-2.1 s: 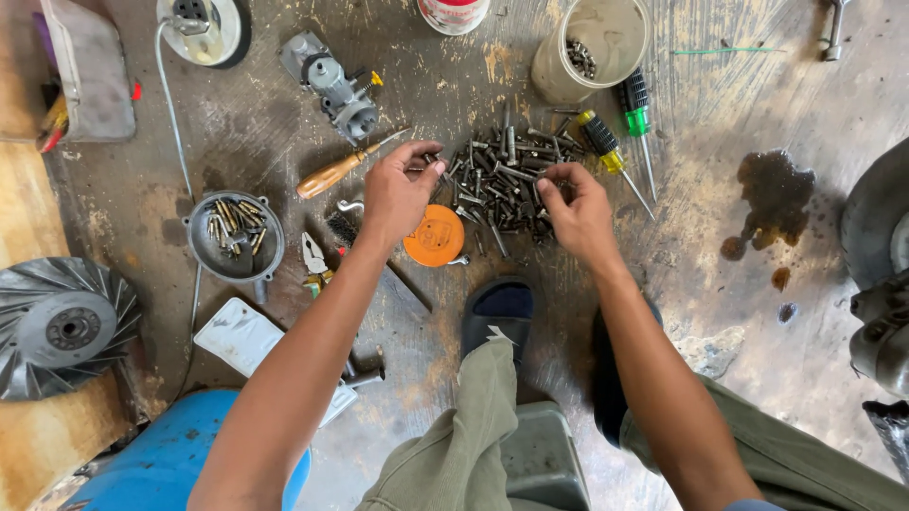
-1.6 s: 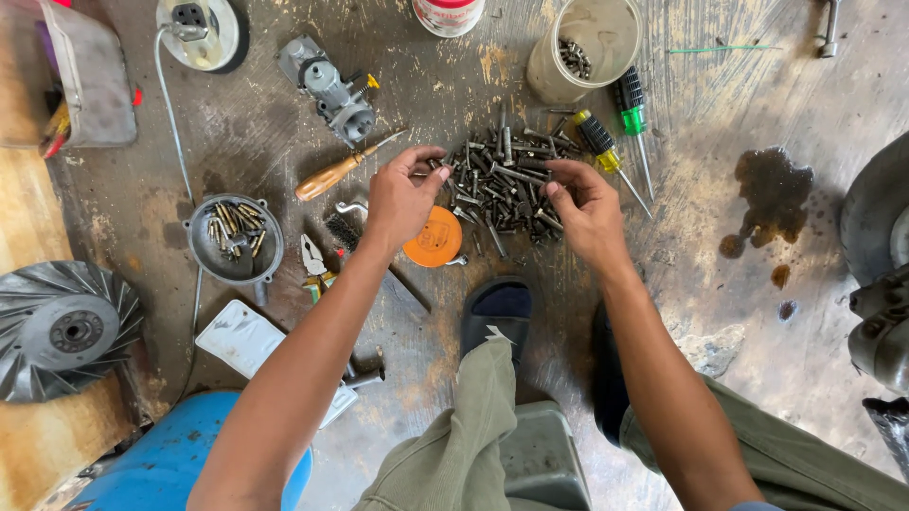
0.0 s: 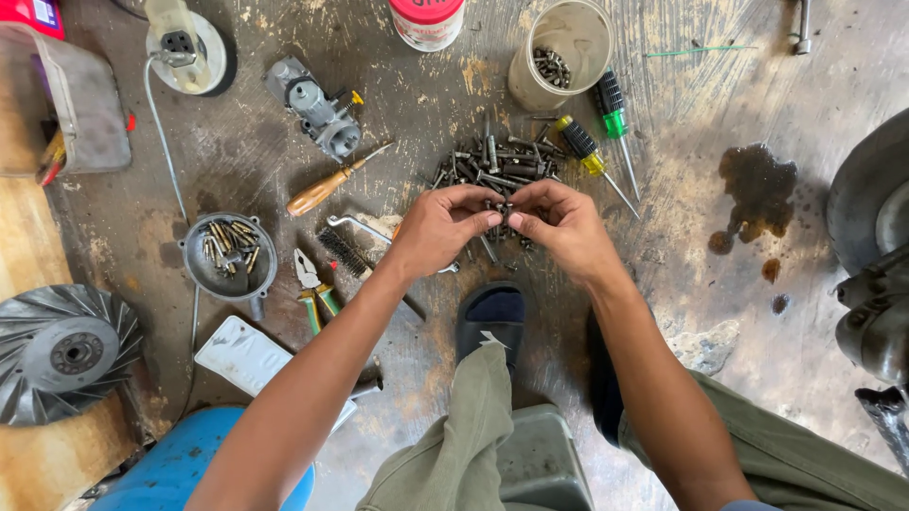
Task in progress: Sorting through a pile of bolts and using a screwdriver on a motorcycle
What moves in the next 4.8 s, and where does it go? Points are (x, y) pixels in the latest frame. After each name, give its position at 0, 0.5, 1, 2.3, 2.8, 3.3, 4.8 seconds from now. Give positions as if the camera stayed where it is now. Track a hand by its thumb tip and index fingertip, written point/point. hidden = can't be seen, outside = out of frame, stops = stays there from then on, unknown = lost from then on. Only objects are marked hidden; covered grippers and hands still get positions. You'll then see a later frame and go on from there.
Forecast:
green-handled screwdriver: (616, 125) (616, 125) (616, 125) (616, 125) (616, 125) (616, 125) (596, 132)
small dark bolt: (497, 210) (480, 187) (454, 204) (533, 211) (493, 188) (472, 183) (453, 182)
short steel bolt: (507, 212) (535, 186) (540, 186) (542, 207) hidden hidden hidden
left hand: (495, 218)/(495, 198) (486, 198)/(485, 177) (464, 214)/(461, 204) (535, 224)/(534, 206) (492, 207)/(497, 175) (474, 197)/(473, 175) (458, 195)/(446, 176)
right hand: (511, 222)/(515, 201) (534, 202)/(537, 176) (549, 199)/(539, 181) (541, 214)/(550, 200) (588, 183)/(583, 170) (594, 191)/(585, 177) (576, 175)/(578, 152)

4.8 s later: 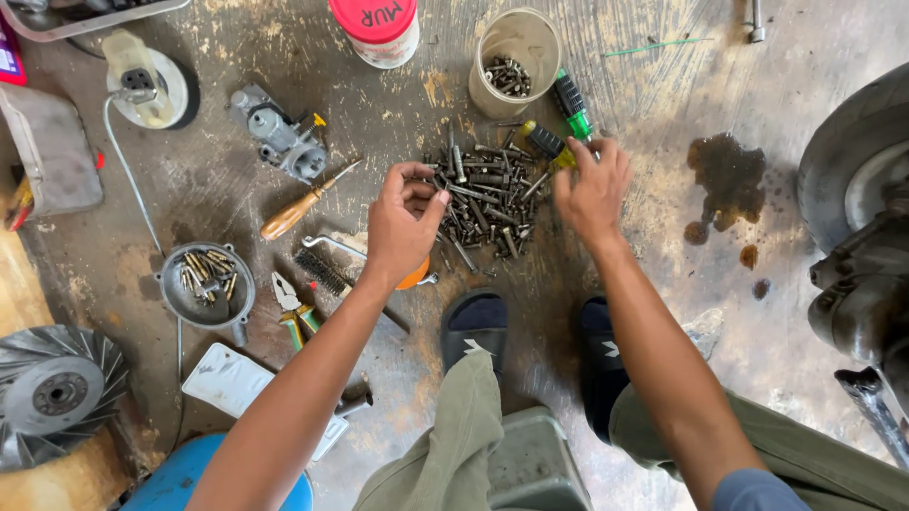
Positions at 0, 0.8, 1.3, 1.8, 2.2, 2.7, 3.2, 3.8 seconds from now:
green-handled screwdriver: (579, 125) (609, 117) stops
pile of dark bolts: (486, 194) (486, 194) (475, 198) (478, 202) (485, 197) (473, 209) stops
small dark bolt: (436, 183) (434, 183) (430, 187) (432, 192) (434, 191) (427, 192) stops
right hand: (565, 167)/(566, 143) (546, 167)/(550, 166) (494, 199)/(496, 164) (491, 215)/(491, 191) (463, 219)/(462, 183) (496, 143)/(517, 148) (495, 177)/(497, 174) (522, 177)/(519, 172)

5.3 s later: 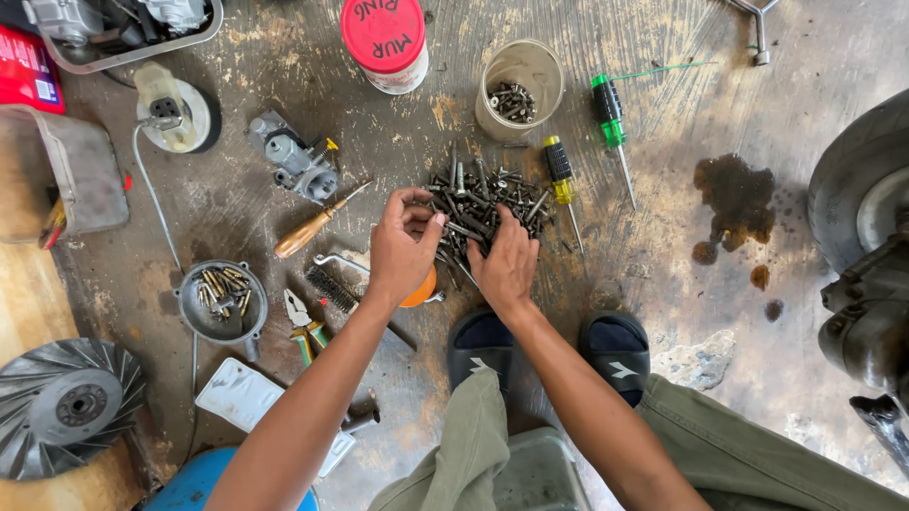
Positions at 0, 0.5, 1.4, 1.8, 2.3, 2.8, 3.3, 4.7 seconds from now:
right hand: (474, 241)/(497, 206) (470, 242)/(470, 206) (495, 199)/(492, 176) (513, 194)/(518, 174) (549, 218)/(548, 205) (559, 223)/(560, 209) (568, 220)/(567, 207) (501, 230)/(501, 214)

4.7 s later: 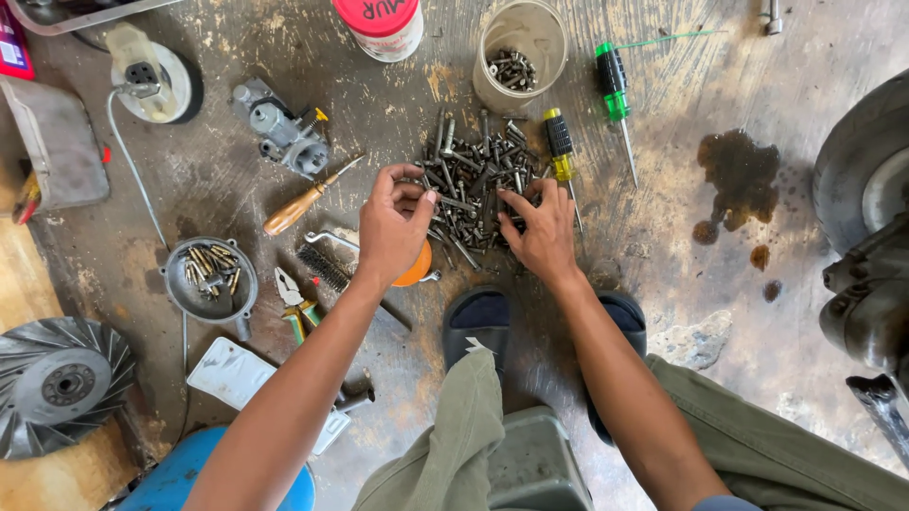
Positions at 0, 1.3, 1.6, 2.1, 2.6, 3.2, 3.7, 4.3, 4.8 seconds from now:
small dark bolt: (426, 183) (398, 167) (401, 167) (405, 168) (404, 169) (405, 172) (410, 173) (458, 194) (488, 221)
slim steel bolt: hidden hidden hidden hidden hidden (499, 185) (497, 197) (509, 216) (504, 225)
left hand: (428, 196)/(419, 177) (403, 178)/(391, 158) (406, 178)/(394, 159) (407, 179)/(395, 159) (407, 180)/(395, 161) (408, 184)/(396, 165) (412, 186)/(402, 165) (458, 209)/(452, 172) (488, 241)/(485, 200)
right hand: (501, 214)/(501, 197) (481, 186)/(493, 179) (492, 184)/(509, 180) (488, 185)/(495, 178) (464, 189)/(463, 195) (501, 190)/(496, 177) (500, 198)/(515, 188) (520, 206)/(517, 181) (517, 216)/(518, 194)

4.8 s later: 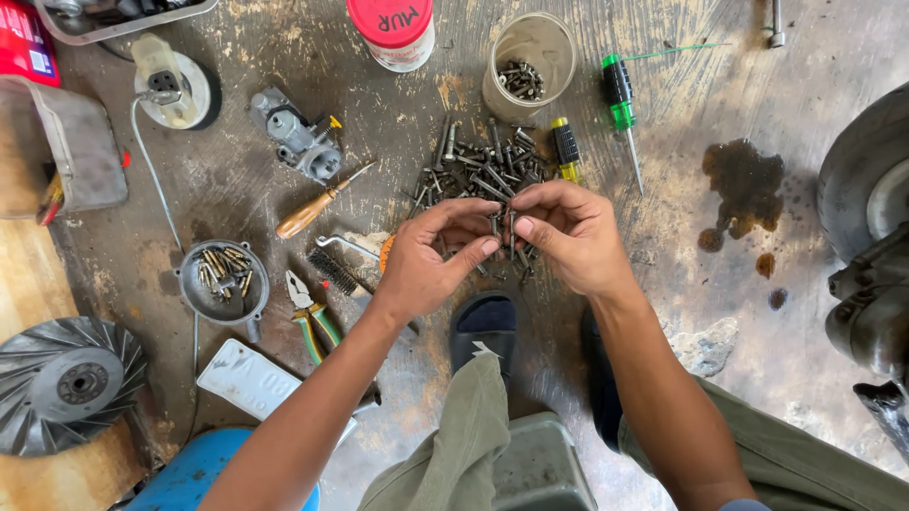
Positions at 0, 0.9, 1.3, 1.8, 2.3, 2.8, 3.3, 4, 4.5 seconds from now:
green-handled screwdriver: (623, 116) (623, 116) (623, 116) (623, 116) (620, 119) (650, 123) hidden hidden hidden
small dark bolt: (496, 227) (505, 247) (510, 253) hidden hidden hidden hidden hidden hidden
slim steel bolt: (511, 231) (518, 246) (521, 254) (514, 220) hidden hidden hidden hidden hidden
left hand: (496, 246)/(494, 207) (507, 254)/(505, 233) (507, 255)/(510, 242) (464, 227)/(450, 204) (515, 241)/(515, 222) (517, 218)/(529, 206) (804, 352)/(840, 339) outside (762, 257)/(803, 220)
right hand: (524, 223)/(525, 202) (520, 248)/(538, 242) (524, 249)/(542, 253) (522, 224)/(519, 212) (605, 161)/(629, 136) (602, 157)/(620, 124) outside unknown

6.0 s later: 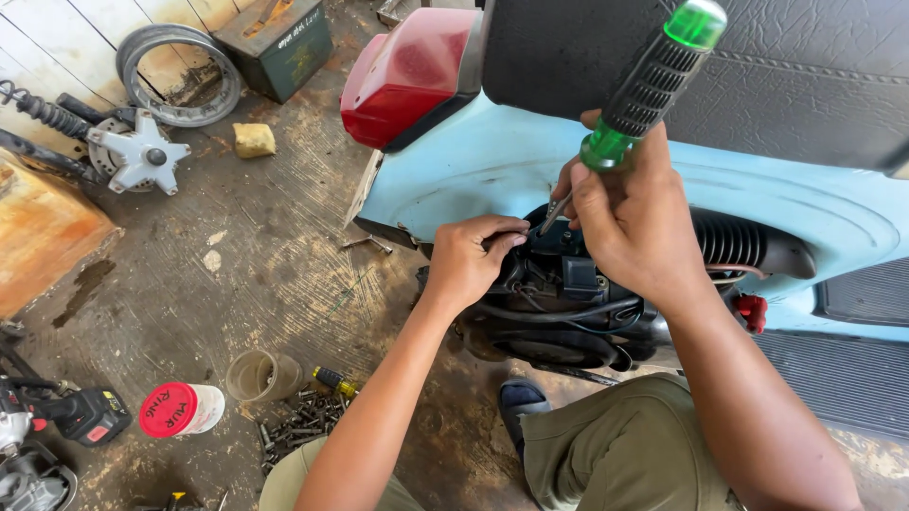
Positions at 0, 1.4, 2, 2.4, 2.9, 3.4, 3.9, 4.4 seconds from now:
green-handled screwdriver: (614, 139) (554, 166) (543, 172) (538, 174) (520, 169) (529, 180) (535, 169) (528, 175)
left hand: (516, 238)/(526, 224) (515, 246)/(526, 239) (513, 245)/(526, 241) (515, 237)/(528, 232) (526, 211)/(528, 217) (526, 216)/(526, 223) (533, 214)/(547, 212) (542, 221)/(528, 215)
right hand: (584, 178)/(592, 117) (539, 202)/(548, 165) (534, 199)/(550, 183) (530, 199)/(547, 182) (518, 203)/(537, 132) (502, 189)/(506, 151) (506, 181)/(509, 162) (496, 193)/(511, 169)

